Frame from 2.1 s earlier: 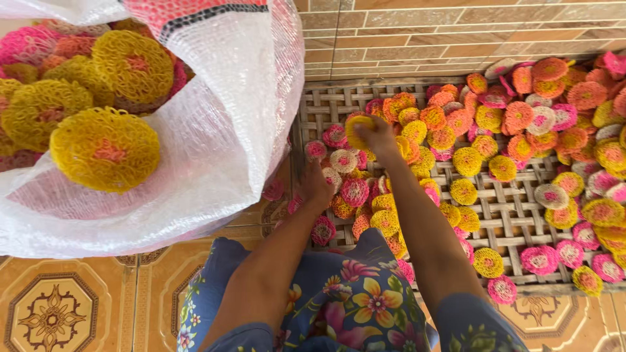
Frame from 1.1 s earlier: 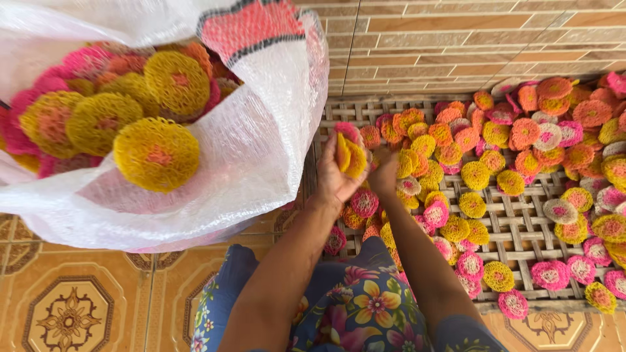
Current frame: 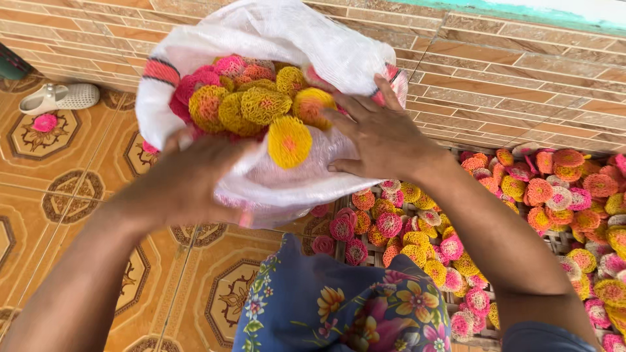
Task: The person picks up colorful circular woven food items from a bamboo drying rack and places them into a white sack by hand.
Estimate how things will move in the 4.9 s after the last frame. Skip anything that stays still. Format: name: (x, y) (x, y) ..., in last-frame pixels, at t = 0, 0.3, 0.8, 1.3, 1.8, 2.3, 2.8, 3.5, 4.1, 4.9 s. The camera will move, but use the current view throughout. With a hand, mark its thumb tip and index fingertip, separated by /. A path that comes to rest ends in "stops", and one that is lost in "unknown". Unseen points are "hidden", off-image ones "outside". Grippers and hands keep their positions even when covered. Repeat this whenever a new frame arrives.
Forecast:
white woven sack with red stripe: (269, 117) (265, 120) (255, 123) (274, 141) stops
yellow cracker with orange center: (290, 142) (290, 142) (278, 119) (314, 119) stops
stack of pink, cream and yellow crackers: hidden hidden hidden hidden (422, 227) (478, 224) (496, 200) (283, 89) stops
handful of pink and yellow crackers: hidden hidden hidden hidden (393, 219) (422, 217) (401, 218) (391, 208) (385, 202) (458, 262)
handful of pink, yellow and cream crackers: hidden hidden hidden hidden hidden hidden hidden hidden (408, 208) (489, 161)
left hand: (250, 200)/(253, 131) (197, 174)/(202, 157) (193, 212)/(202, 192) (415, 258)/(423, 225) (399, 226)/(393, 203) (440, 214)/(434, 209) (411, 214)/(406, 209) (371, 169)/(364, 166) (398, 199)/(395, 194) (445, 266)/(453, 235)
right hand: (334, 158)/(324, 101) (315, 153)/(301, 117) (290, 94)/(290, 76) (438, 212)/(451, 185) (424, 226)/(433, 213) (510, 225)/(486, 215) (521, 190)/(496, 175) (450, 170)/(459, 160) (407, 211)/(417, 202) (492, 181)/(512, 156)

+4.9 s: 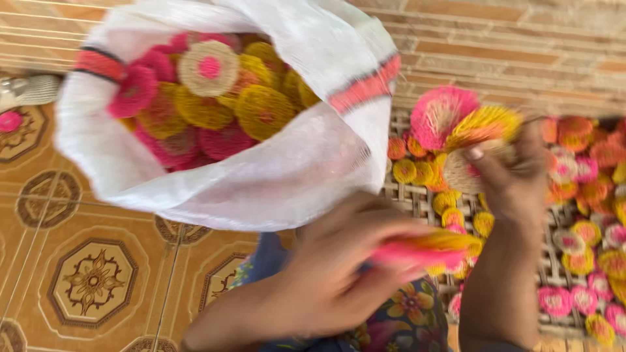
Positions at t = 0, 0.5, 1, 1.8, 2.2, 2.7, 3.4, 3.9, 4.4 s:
white woven sack with red stripe: (230, 117) (230, 117) (230, 117) (230, 117) (230, 117) (230, 117) (252, 88) (255, 83) (273, 101)
handful of pink and yellow crackers: (425, 249) (171, 92) (171, 92) (171, 92) (171, 92) hidden hidden hidden hidden
handful of pink, yellow and cream crackers: (465, 132) (282, 103) (282, 103) (282, 103) (282, 103) hidden hidden hidden hidden
handful of yellow, orange and cream crackers: hidden hidden (412, 164) (374, 144) (406, 151) (263, 90) hidden hidden hidden
left hand: (395, 263)/(400, 226) (326, 182)/(320, 162) (361, 187)/(361, 177) (363, 197)/(363, 188) (413, 254)/(426, 244) (191, 54)/outside (104, 8)/outside outside (166, 140)/(135, 99)
right hand: (467, 154)/(488, 125) (407, 85)/(415, 70) (397, 171)/(419, 155) (380, 141)/(385, 132) (401, 150)/(411, 142) (296, 51)/outside (259, 20)/(248, 5) (196, 61)/(193, 10) (224, 109)/(246, 41)

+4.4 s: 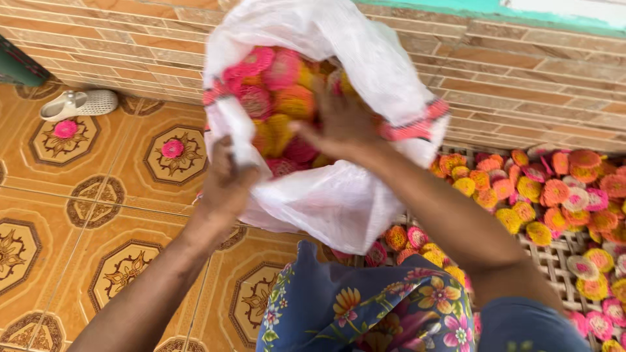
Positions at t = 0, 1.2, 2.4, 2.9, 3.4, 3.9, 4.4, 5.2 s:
white woven sack with red stripe: (318, 127) (299, 136) stops
stack of yellow crackers: hidden hidden (419, 195) (487, 194) (335, 79) (336, 111) stops
handful of yellow and pink crackers: hidden hidden (410, 181) (463, 183) (332, 92) hidden hidden hidden
handful of yellow, cream and pink crackers: hidden hidden hidden hidden hidden (422, 211) (451, 207) (455, 196)
orange woven crackers: hidden hidden hidden hidden hidden (403, 219) (412, 226) (440, 216)
left hand: (250, 160)/(226, 126) (434, 238)/(425, 198) (415, 181)/(393, 178) (463, 186)/(459, 176) (338, 112)/(318, 116) (406, 205)/(388, 189) (408, 224)/(401, 209) (444, 203)/(439, 180)
right hand: (293, 135)/(311, 82) (455, 264)/(487, 239) (432, 195)/(439, 186) (517, 189)/(502, 180) (462, 92)/(461, 79) (421, 213)/(452, 198) (459, 210)/(451, 205) (471, 202)/(467, 188)

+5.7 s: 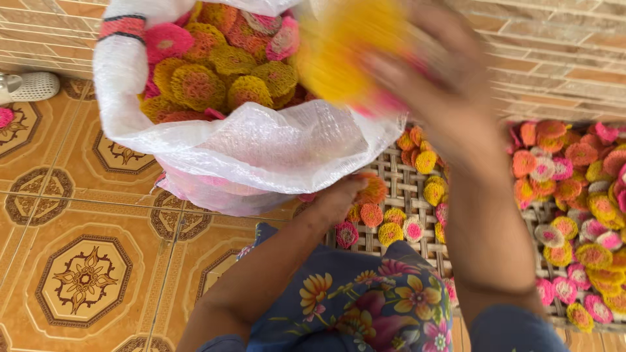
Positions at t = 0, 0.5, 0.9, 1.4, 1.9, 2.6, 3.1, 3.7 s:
handful of yellow, cream and pink crackers: (360, 54) (270, 88) (270, 88) (270, 88) (270, 88) (270, 88) hidden hidden
orange woven crackers: (370, 189) (351, 187) (366, 211) (377, 204) (415, 173) (404, 177) (367, 169) (344, 213)
handful of orange, yellow and cream crackers: (371, 214) (375, 209) (400, 214) (419, 199) (449, 190) (480, 139) (214, 76) (214, 76)
pink woven cracker: hidden hidden (350, 230) (350, 230) (350, 230) (350, 230) (350, 230) (407, 200)
left hand: (366, 180)/(368, 171) (349, 185)/(351, 179) (362, 216)/(361, 194) (371, 213)/(372, 199) (410, 165)/(415, 163) (410, 167)/(411, 150) (355, 141)/(354, 136) (343, 211)/(347, 200)
right hand: (380, 78)/(384, 33) (372, 204)/(383, 186) (405, 208)/(408, 198) (433, 192)/(435, 190) (473, 182)/(466, 172) (512, 117)/(483, 111) unknown

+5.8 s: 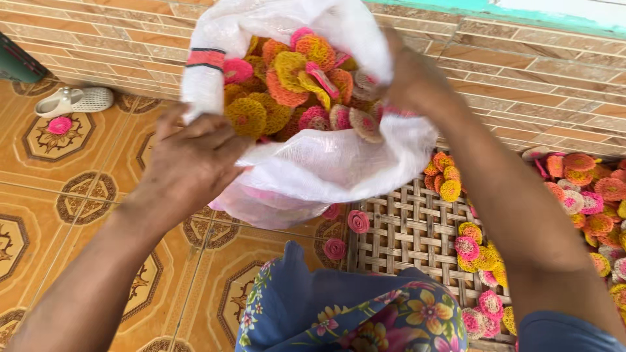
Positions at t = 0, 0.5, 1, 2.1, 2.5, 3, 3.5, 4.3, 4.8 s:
white woven sack with red stripe: (303, 117) (299, 129) (285, 157) stops
handful of orange and pink crackers: hidden hidden hidden hidden (448, 224) (403, 216) (403, 208) (527, 286) (279, 81)
handful of cream and orange crackers: hidden hidden hidden hidden hidden (452, 201) (445, 192) (524, 154) (290, 122)
left hand: (242, 169)/(243, 135) (203, 200)/(216, 189) (434, 279)/(457, 238) (414, 278)/(403, 235) (405, 267)/(404, 240) (414, 196)/(419, 199) (409, 206)/(411, 196) (519, 272)/(541, 249) (290, 102)/(286, 43)
right hand: (372, 88)/(391, 26) (388, 157)/(380, 78) (532, 242)/(552, 228) (452, 202)/(472, 184) (454, 219)/(456, 214) (429, 202)/(421, 196) (442, 202)/(442, 197) (537, 166)/(541, 161) (342, 56)/(352, 12)

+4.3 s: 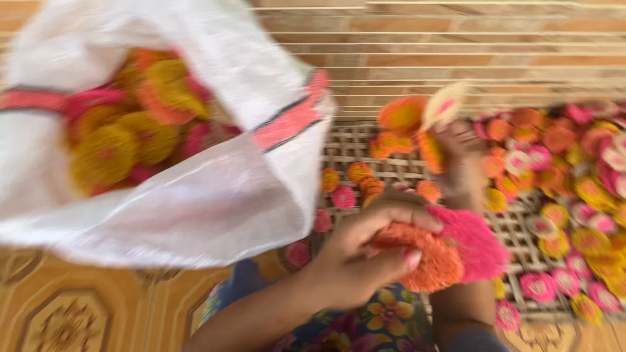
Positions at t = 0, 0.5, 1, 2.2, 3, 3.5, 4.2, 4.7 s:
white woven sack with red stripe: (161, 137) (161, 137) (161, 137) (161, 137) (178, 135) (202, 180) stops
handful of orange and pink crackers: (440, 252) (140, 96) (140, 96) (140, 96) hidden hidden hidden hidden
handful of cream and orange crackers: (425, 119) (169, 138) (169, 138) (169, 138) hidden hidden hidden hidden
bright pink woven cracker: (343, 198) (343, 198) (343, 195) (353, 235) (63, 80) (63, 80) hidden hidden
handful of orange and yellow crackers: hidden hidden (368, 187) (354, 171) (174, 93) (176, 113) hidden hidden
left hand: (404, 251)/(420, 222) (103, 126)/(52, 61) (350, 203)/(342, 185) (354, 231)/(350, 221) (100, 146)/(21, 64) (299, 250)/(301, 236) (379, 251)/(360, 212) (377, 268)/(380, 222)
right hand: (436, 129)/(438, 123) (191, 57)/(182, 6) (365, 194)/(384, 178) (350, 175)/(360, 166) (169, 62)/(180, 19) unknown

